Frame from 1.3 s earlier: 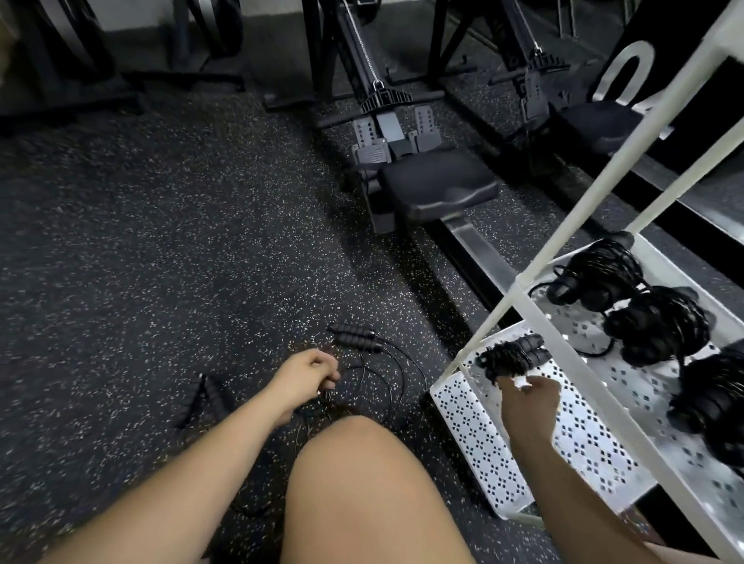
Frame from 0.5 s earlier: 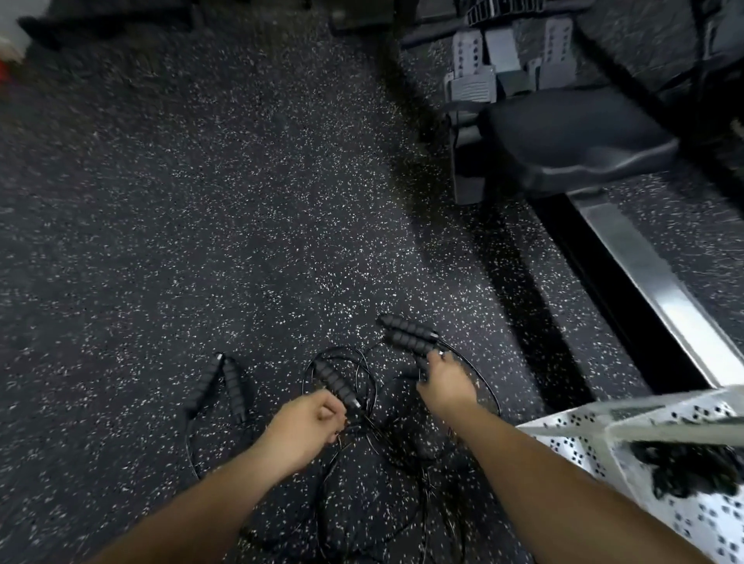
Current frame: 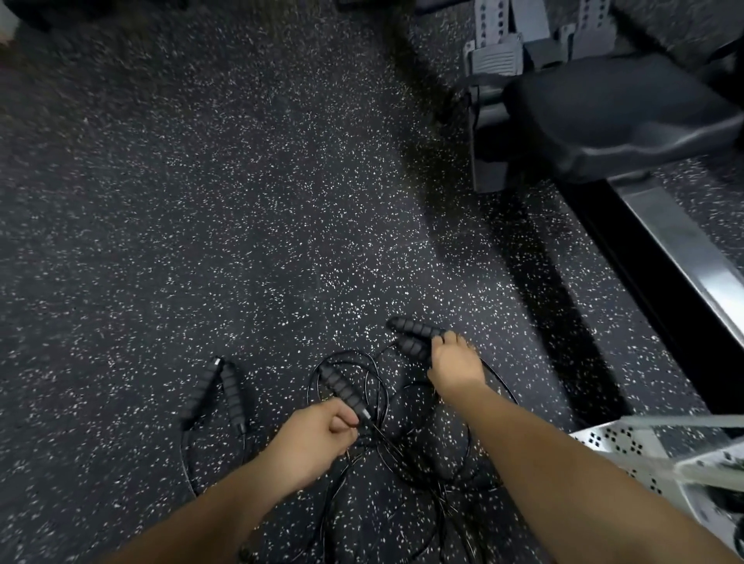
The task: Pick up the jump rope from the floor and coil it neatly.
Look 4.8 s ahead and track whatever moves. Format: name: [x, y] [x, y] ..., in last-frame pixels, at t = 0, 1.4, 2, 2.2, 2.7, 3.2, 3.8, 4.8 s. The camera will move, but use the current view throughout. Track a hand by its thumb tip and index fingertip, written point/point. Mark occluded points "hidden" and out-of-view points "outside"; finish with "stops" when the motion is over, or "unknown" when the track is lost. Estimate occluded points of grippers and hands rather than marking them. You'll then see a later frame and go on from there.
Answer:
black jump rope with foam handles: [409, 361] hidden hidden hidden outside outside hidden outside
left hand: [353, 428]/[358, 424] outside unknown

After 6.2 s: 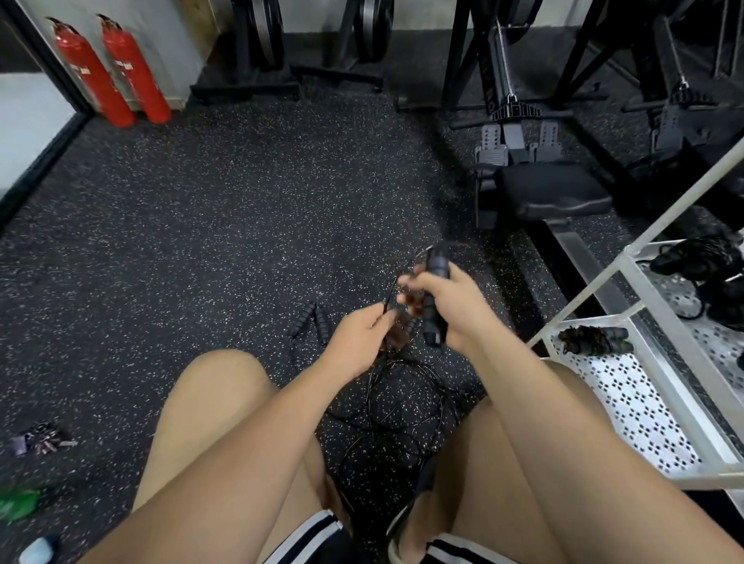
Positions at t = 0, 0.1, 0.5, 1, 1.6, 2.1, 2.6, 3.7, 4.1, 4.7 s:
black jump rope with foam handles: [434, 297] [428, 322] [403, 353] [395, 348] [386, 366] [425, 288] [444, 218] [480, 204] [448, 280] [420, 298]
left hand: [393, 310]/[397, 330] [391, 308]/[402, 323] [374, 291]/[392, 307] [363, 282]/[380, 297] [357, 279]/[378, 291] [374, 278]/[398, 294] [420, 309]/[428, 310] [399, 298]/[414, 314] [398, 238]/[414, 258] [352, 185]/[372, 191]
right hand: [407, 286]/[414, 275] [406, 319]/[409, 305] [383, 360]/[377, 340] [370, 352]/[371, 330] [357, 363]/[359, 349] [395, 270]/[398, 258] [417, 181]/[420, 177] [453, 164]/[452, 156] [418, 265]/[417, 248] [383, 300]/[404, 293]

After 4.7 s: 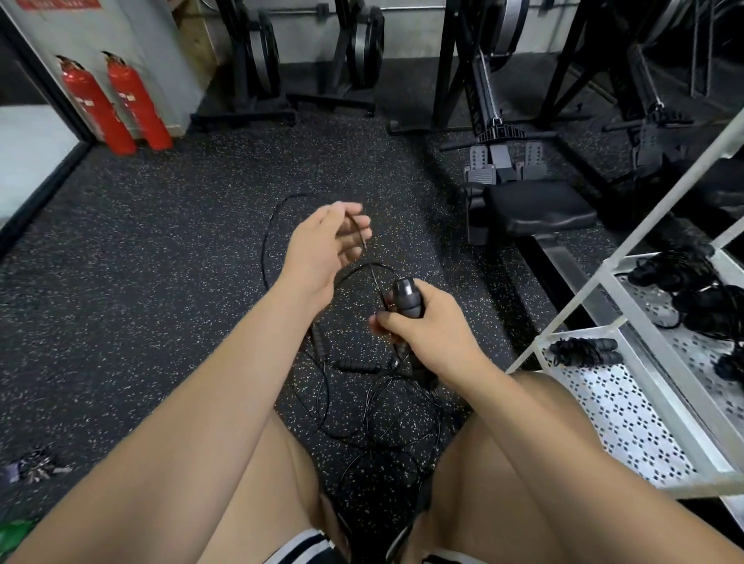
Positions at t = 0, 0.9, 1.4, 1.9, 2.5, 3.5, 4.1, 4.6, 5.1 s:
black jump rope with foam handles: [407, 314] [448, 231] [426, 315] [417, 311] [437, 239] [417, 318] [402, 320] [448, 245] [444, 267]
left hand: [340, 209]/[359, 214] [404, 314]/[422, 330] [378, 245]/[397, 267] [331, 217]/[355, 237] [391, 299]/[418, 316] [379, 243]/[395, 262] [340, 216]/[360, 236] [388, 303]/[413, 332] [406, 306]/[424, 320]
right hand: [372, 317]/[391, 310] [419, 192]/[416, 190] [398, 308]/[393, 287] [384, 314]/[396, 301] [395, 208]/[411, 193] [389, 305]/[390, 289] [371, 325]/[379, 312] [409, 216]/[425, 201] [418, 248]/[420, 230]

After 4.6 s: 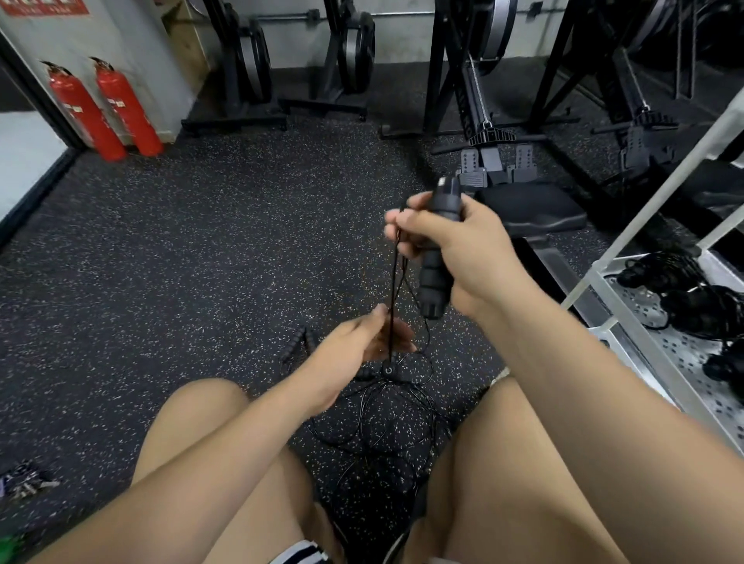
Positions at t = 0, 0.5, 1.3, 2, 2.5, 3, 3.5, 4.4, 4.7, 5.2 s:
black jump rope with foam handles: [437, 250] [434, 272] [408, 355] [399, 382] [394, 374] [389, 367] [384, 367] [387, 347] [387, 351] [416, 329]
left hand: [379, 309]/[404, 338] [396, 312]/[414, 325] [345, 260]/[365, 271] [382, 348]/[381, 352] [381, 347]/[382, 342] [377, 345]/[381, 339] [346, 309]/[344, 310] [352, 342]/[358, 359] [356, 367]/[363, 366] [393, 365]/[383, 400]
right hand: [397, 222]/[413, 207] [408, 253]/[409, 235] [388, 360]/[388, 341] [397, 336]/[405, 343] [403, 340]/[397, 339] [390, 340]/[389, 324] [374, 391]/[383, 364] [381, 384]/[371, 343] [380, 386]/[371, 341] [411, 359]/[417, 317]

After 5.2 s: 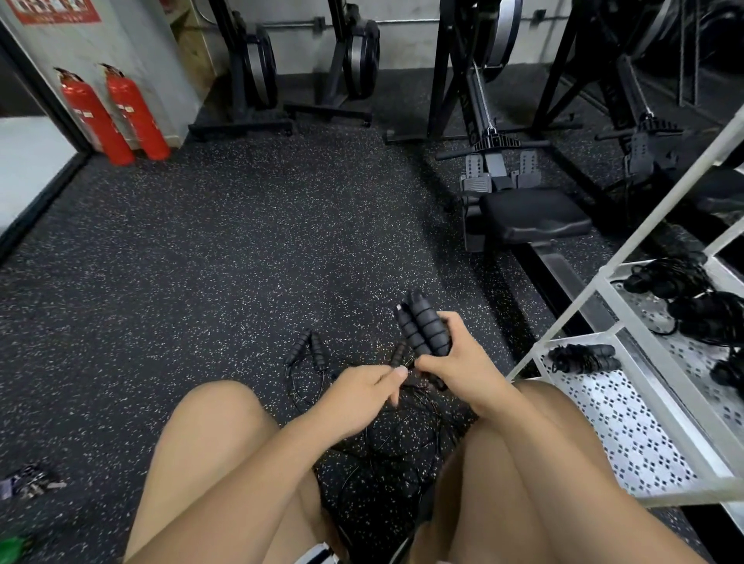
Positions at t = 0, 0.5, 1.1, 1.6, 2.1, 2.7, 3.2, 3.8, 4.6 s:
black jump rope with foam handles: [424, 333] [386, 439] [434, 336] [383, 427] [431, 332] [382, 422] [410, 332] [389, 409] [400, 327]
left hand: [402, 369]/[391, 404] [398, 385]/[375, 388] [390, 364]/[385, 387] [389, 369]/[374, 378] [385, 362]/[382, 386] [387, 348]/[367, 367] [392, 364]/[390, 394] [401, 396]/[385, 393] [382, 355]/[393, 374]
right hand: [419, 363]/[425, 321] [415, 475]/[389, 460] [423, 364]/[444, 339] [410, 460]/[383, 431] [417, 357]/[440, 334] [413, 455]/[390, 417] [403, 360]/[414, 335] [407, 433]/[396, 402] [410, 353]/[421, 333]

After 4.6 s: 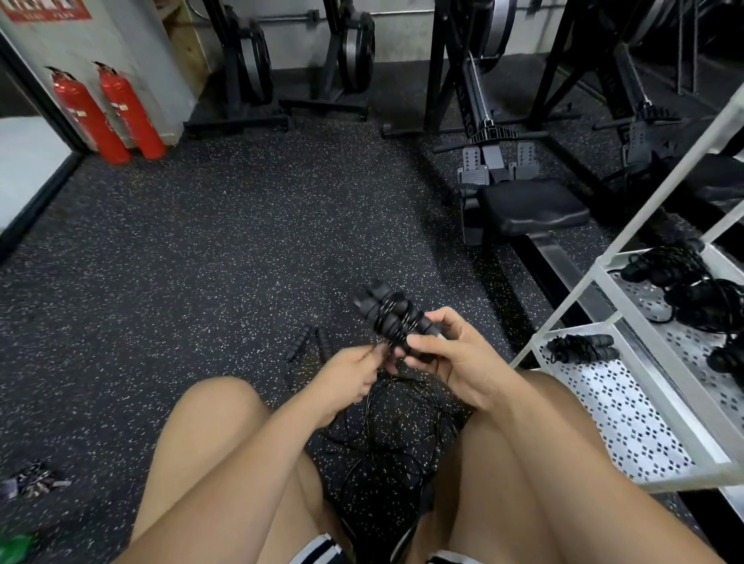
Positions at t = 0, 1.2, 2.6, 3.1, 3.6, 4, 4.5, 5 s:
black jump rope with foam handles: [398, 320] [367, 373] [360, 387] [388, 314] [397, 337] [410, 324] [419, 327] [415, 330]
left hand: [381, 348]/[392, 367] [376, 338]/[369, 350] [360, 346]/[363, 351] [385, 346]/[391, 358] [375, 368]/[384, 379] [377, 358]/[393, 367] [384, 359]/[402, 343] [394, 363]/[402, 340]
right hand: [408, 345]/[419, 326] [405, 373]/[386, 352] [402, 387]/[392, 360] [403, 344]/[418, 328] [389, 377]/[395, 345] [389, 351]/[406, 332] [396, 343]/[416, 330] [393, 343]/[404, 344]

